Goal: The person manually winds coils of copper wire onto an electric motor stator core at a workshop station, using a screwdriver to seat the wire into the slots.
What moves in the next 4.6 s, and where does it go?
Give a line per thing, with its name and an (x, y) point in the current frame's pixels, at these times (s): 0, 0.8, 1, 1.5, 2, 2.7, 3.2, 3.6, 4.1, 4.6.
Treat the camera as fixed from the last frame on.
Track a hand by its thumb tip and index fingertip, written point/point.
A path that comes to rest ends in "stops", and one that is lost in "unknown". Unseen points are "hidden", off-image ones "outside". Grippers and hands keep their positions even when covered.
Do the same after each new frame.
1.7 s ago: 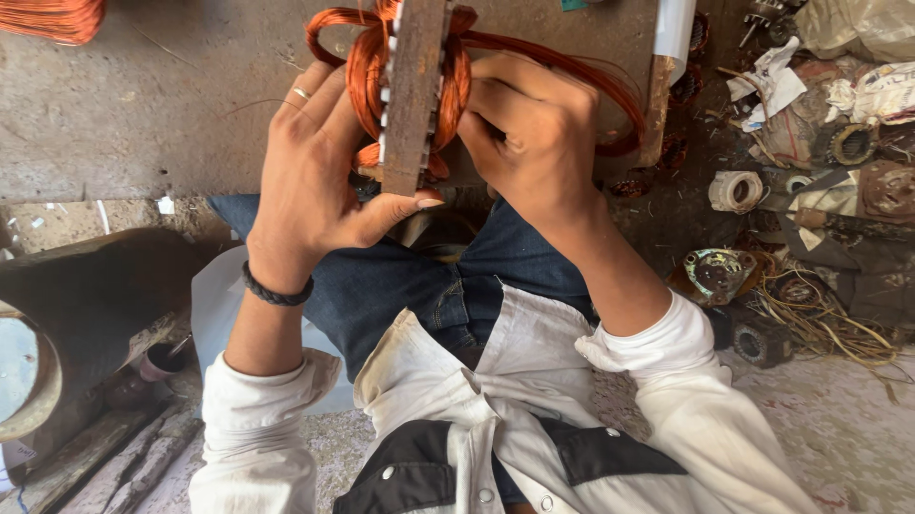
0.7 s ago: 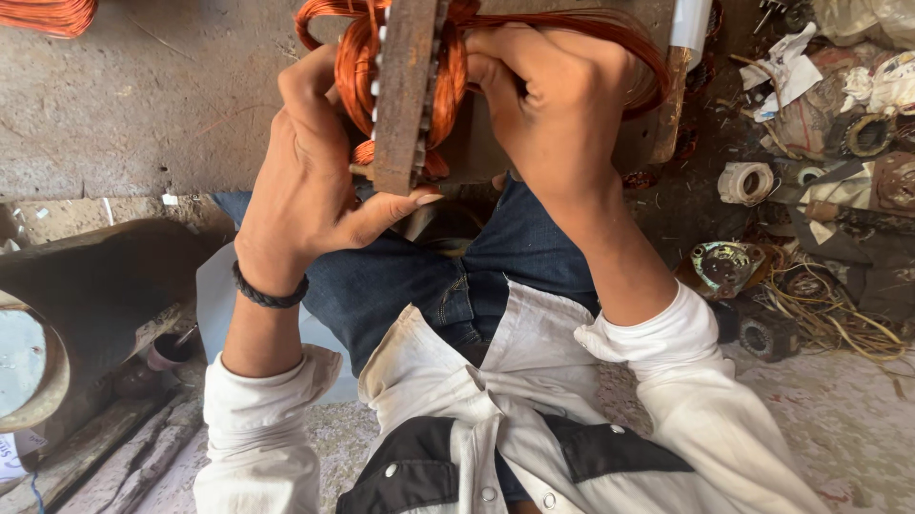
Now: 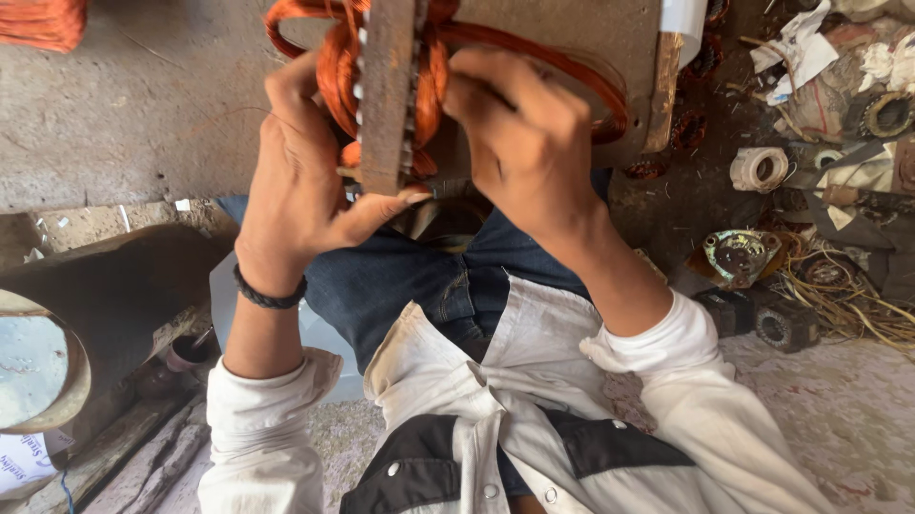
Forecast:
motor stator core with copper windings: (386, 80) (378, 80) (395, 59) (411, 79) (397, 82) (406, 91) (413, 88) (419, 92) (404, 82) (405, 76)
looped copper wire coil: (569, 66) (472, 163) (466, 167) (472, 172) (455, 168) (458, 176) (463, 174) (467, 176) (507, 190) (535, 163)
left hand: (430, 198)/(327, 63) (387, 94)/outside (384, 47)/outside (330, 81)/(343, 68) (325, 110)/(325, 103) (358, 116)/(388, 78) (360, 124)/(390, 76) (368, 122)/(390, 82) (310, 162)/(330, 148) (364, 167)/(377, 101)
right hand: (461, 93)/(449, 78) (455, 89)/(479, 69) (457, 107)/(475, 96) (478, 100)/(486, 91) (455, 123)/(466, 125) (460, 122)/(464, 122) (466, 116)/(466, 116) (465, 117)/(473, 115) (495, 94)/(494, 97) outside

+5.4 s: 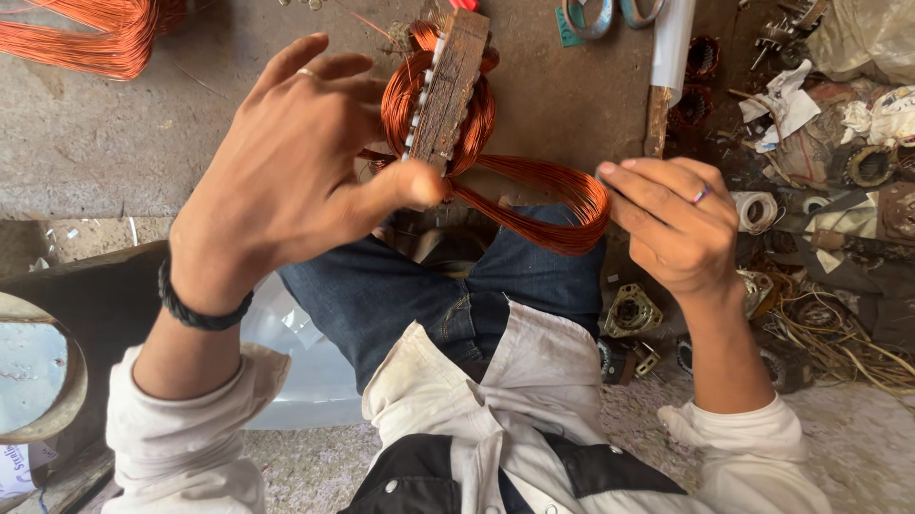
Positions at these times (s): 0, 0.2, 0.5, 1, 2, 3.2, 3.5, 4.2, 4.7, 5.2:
motor stator core with copper windings: (443, 104) (442, 99) (433, 107) (408, 145) (396, 130) (397, 132) (396, 136) (386, 133) (378, 133) (370, 141)
looped copper wire coil: (540, 203) (539, 205) (539, 206) (539, 214) (460, 210) (461, 207) (468, 214) (490, 218) (486, 217) (474, 192)
small white insulation strip: hidden hidden hidden hidden (448, 148) (436, 149) (432, 153) (423, 151) (408, 150) (411, 151)
left hand: (446, 188)/(391, 154) (468, 132)/(369, 158) (455, 140)/(393, 147) (427, 204)/(380, 122) (419, 205)/(390, 133) (417, 206)/(396, 128) (421, 209)/(395, 132) (404, 218)/(388, 130) (389, 219)/(379, 115) (379, 224)/(259, 96)
right hand: (613, 192)/(603, 189) (609, 187)/(608, 188) (612, 182)/(608, 183) (613, 185)/(602, 179) (451, 154)/(454, 137) (445, 149)/(451, 143) (443, 154)/(448, 146) (408, 147)/(473, 60) (405, 133)/(456, 62) (447, 163)/(483, 129)

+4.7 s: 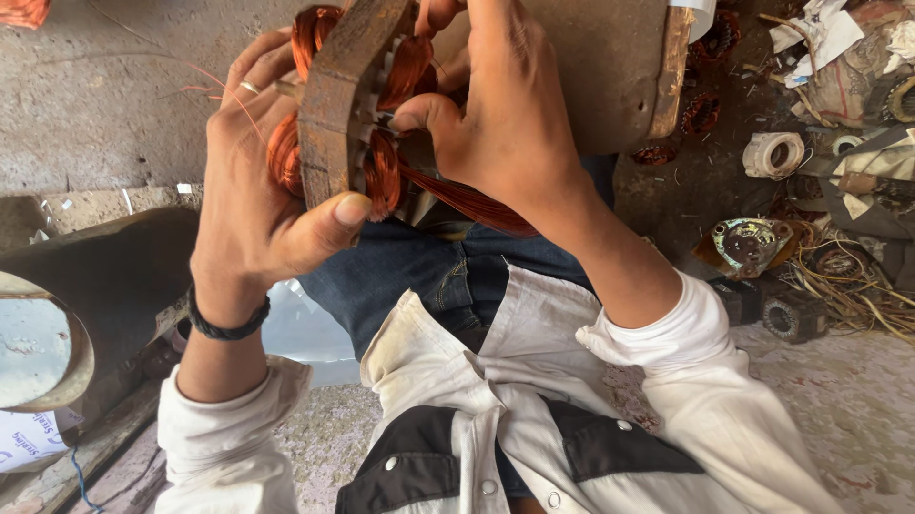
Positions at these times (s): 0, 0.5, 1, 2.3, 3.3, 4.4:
motor stator core with copper windings: (343, 103) (338, 112) (358, 110) (304, 121) (326, 103) (318, 116)
looped copper wire coil: (472, 203) (458, 171) (451, 175) (456, 183) (456, 179) (484, 191)
left hand: (356, 210)/(348, 78) (354, 208)/(201, 60) (350, 193)/(139, 50) (291, 68)/(273, 65) (304, 63)/(253, 14) (282, 69)/(297, 78)
right hand: (383, 98)/(435, 9) (431, 134)/(469, 95) (438, 145)/(405, 117) (491, 202)/(501, 95) (481, 209)/(489, 117) (583, 194)/(579, 238)

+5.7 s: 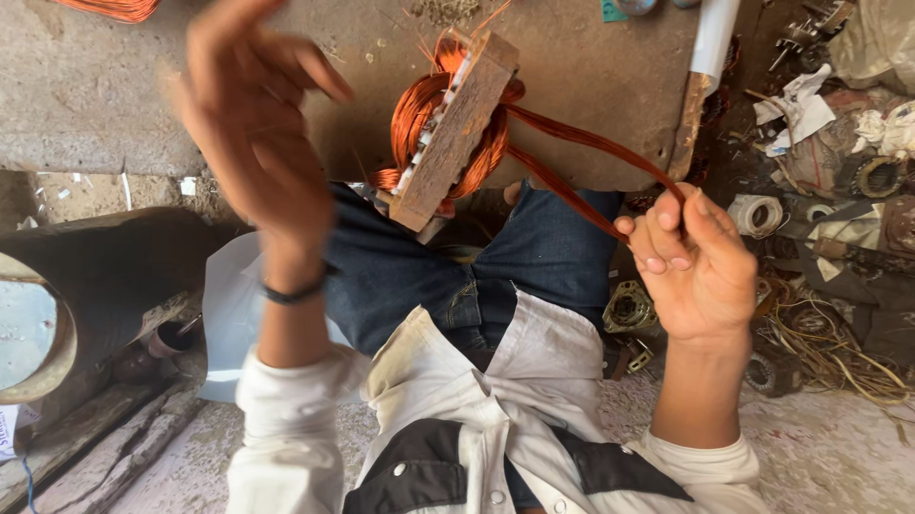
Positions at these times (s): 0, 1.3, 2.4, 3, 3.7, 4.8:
looped copper wire coil: (589, 168) (602, 177) (610, 161) (572, 184) (571, 164) (558, 132)
left hand: (229, 90)/(288, 14) (417, 65)/(433, 9) (286, 254)/(259, 185) (551, 258)/(563, 237) (537, 204)/(557, 184) (485, 247)/(352, 131)
right hand: (705, 201)/(676, 232) (725, 214)/(682, 242) (740, 227)/(688, 232) (621, 301)/(629, 283) (524, 209)/(535, 123) (561, 170)/(555, 57)

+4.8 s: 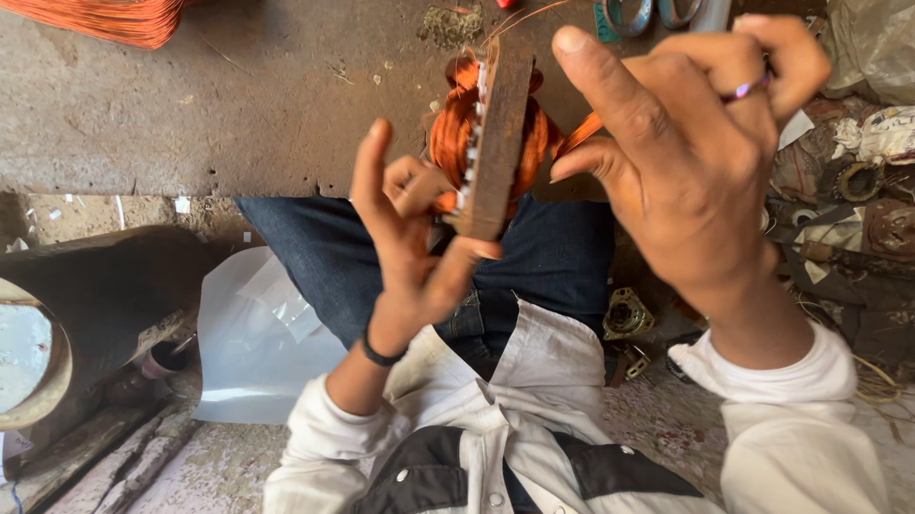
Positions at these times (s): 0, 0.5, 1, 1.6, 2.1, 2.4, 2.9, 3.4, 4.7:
motor stator core with copper windings: (495, 140) (506, 147) (506, 142) (474, 131) (484, 127) (480, 126) (473, 121) (482, 127) (473, 128)
looped copper wire coil: (579, 136) (560, 164) (573, 127) (587, 91) (589, 81) (592, 89) (587, 102) stops
left hand: (502, 248)/(371, 135) (392, 123)/(418, 131) (479, 172)/(494, 169) (442, 169)/(450, 183) (440, 139)/(419, 146) (455, 138)/(445, 129) (428, 113)/(440, 98) (437, 124)/(444, 105) (421, 134)/(437, 119)
right hand: (578, 173)/(580, 64) (597, 122)/(541, 96) (582, 143)/(554, 117) (572, 122)/(553, 123) (556, 145)/(539, 123) (528, 112)/(538, 126) (541, 115)/(534, 116) (530, 126)/(532, 124) (519, 147)/(525, 141)

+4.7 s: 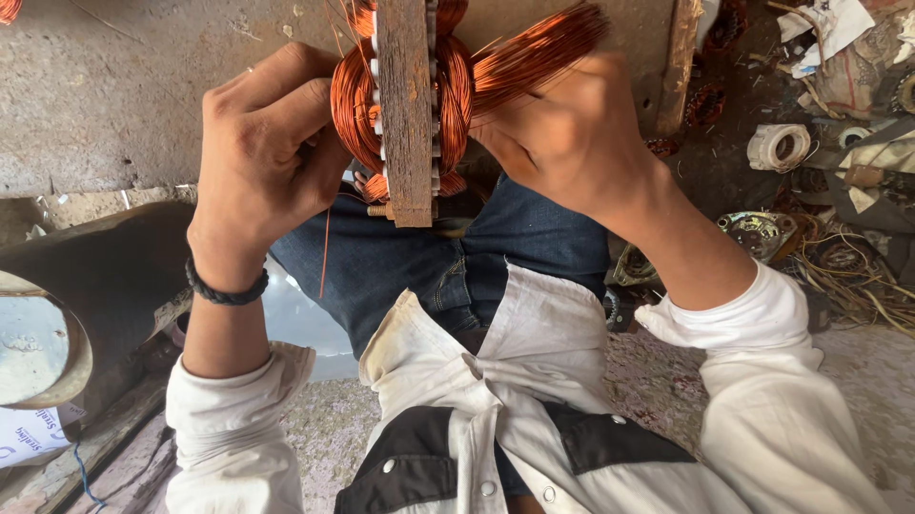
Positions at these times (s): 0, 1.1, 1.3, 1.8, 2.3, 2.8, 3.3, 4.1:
motor stator core with copper windings: (405, 103) (431, 103) (384, 100) (411, 108) (387, 97) (415, 108) (398, 95) (408, 91)
looped copper wire coil: (536, 57) (551, 61) (529, 56) (542, 68) (526, 60) (541, 67) (531, 55) (518, 26)
left hand: (347, 117)/(358, 98) (354, 112)/(368, 92) (354, 107)/(354, 92) (350, 114)/(363, 94) (354, 118)/(361, 95) (355, 117)/(363, 94) (343, 111)/(354, 100) (344, 103)/(366, 76)
right hand: (472, 114)/(476, 107) (483, 87)/(481, 92) (479, 102)/(475, 97) (465, 117)/(480, 122) (459, 104)/(463, 94) (456, 107)/(467, 104) (486, 107)/(479, 118) (496, 59)/(500, 65)

